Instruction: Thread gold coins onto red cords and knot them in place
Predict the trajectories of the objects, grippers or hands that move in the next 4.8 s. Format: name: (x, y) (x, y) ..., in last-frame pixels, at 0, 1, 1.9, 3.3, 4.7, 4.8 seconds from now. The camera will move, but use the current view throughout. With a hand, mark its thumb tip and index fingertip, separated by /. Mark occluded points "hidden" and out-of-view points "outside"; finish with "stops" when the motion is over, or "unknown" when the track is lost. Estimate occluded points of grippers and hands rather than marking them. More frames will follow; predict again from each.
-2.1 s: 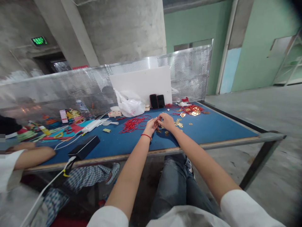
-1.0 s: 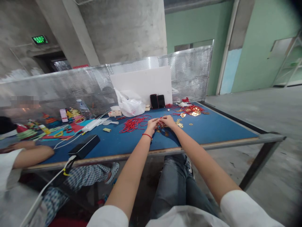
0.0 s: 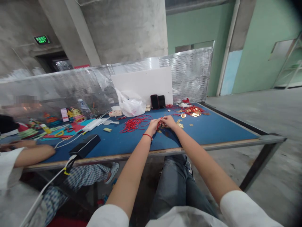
left hand: (162, 118)/(161, 121) (161, 117)/(159, 119) (160, 119)/(158, 119) (161, 124)/(162, 123) stops

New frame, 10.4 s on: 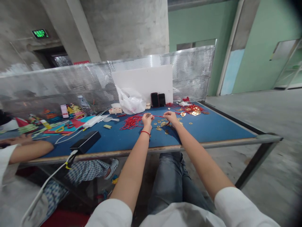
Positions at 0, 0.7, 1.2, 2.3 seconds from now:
gold coin charm on red cord: (160, 118) (167, 123) (162, 121) (195, 109)
left hand: (152, 115)/(150, 114) (150, 114)/(151, 115) (151, 113)/(153, 115) (160, 114)/(161, 114)
right hand: (163, 117)/(164, 116) (165, 116)/(164, 111) (163, 124)/(160, 120) (193, 105)/(195, 101)

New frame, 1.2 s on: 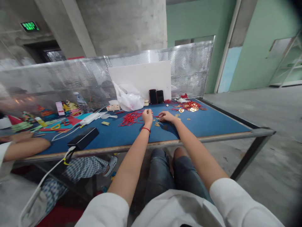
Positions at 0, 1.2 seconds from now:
gold coin charm on red cord: (160, 117) (193, 105)
left hand: (150, 109)/(152, 111) (158, 110)/(159, 110)
right hand: (161, 120)/(158, 116) (191, 101)/(193, 97)

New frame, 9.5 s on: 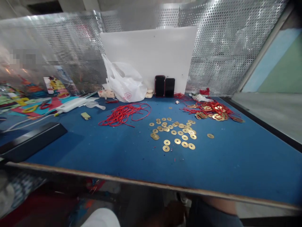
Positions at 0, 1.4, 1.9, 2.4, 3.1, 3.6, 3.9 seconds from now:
length of red cord: hidden (147, 107) (173, 117) (171, 119) (168, 121) (170, 112) (172, 111)

